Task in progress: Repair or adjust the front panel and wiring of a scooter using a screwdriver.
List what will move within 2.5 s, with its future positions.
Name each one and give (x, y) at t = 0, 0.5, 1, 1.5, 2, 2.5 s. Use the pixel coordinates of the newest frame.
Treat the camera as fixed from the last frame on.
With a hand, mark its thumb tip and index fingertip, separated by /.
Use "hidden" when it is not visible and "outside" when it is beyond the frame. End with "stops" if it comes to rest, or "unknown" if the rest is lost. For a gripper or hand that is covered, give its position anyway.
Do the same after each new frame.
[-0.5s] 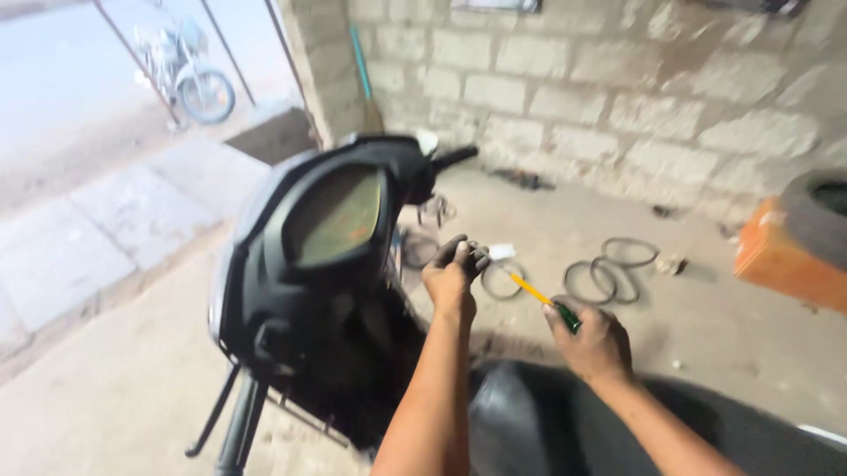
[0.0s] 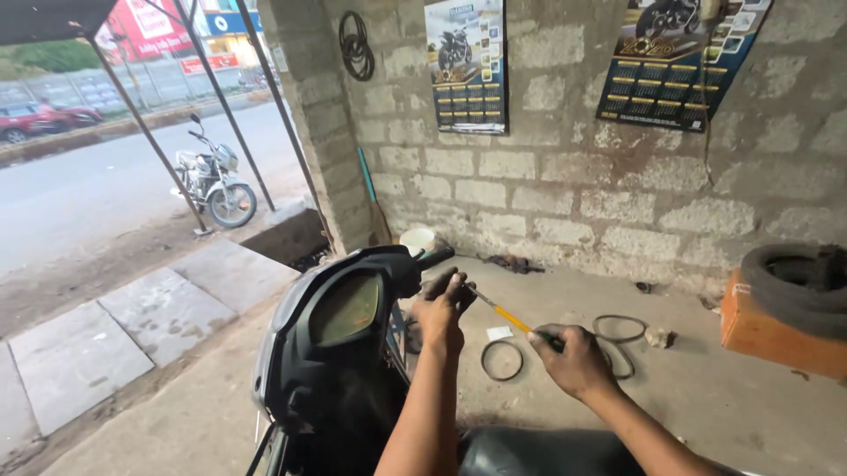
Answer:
yellow and green screwdriver: (521, 327) (483, 347) (470, 342) (484, 345) (472, 341) (475, 328)
left hand: (457, 278)/(454, 270) (426, 320)/(427, 318) (412, 334)/(413, 331) (431, 342)/(418, 332) (443, 333)/(431, 321) (438, 335)/(430, 326)
right hand: (529, 337)/(533, 340) (489, 356)/(497, 352) (478, 351)/(481, 339) (492, 352)/(493, 353) (479, 354)/(484, 344) (481, 338)/(489, 332)

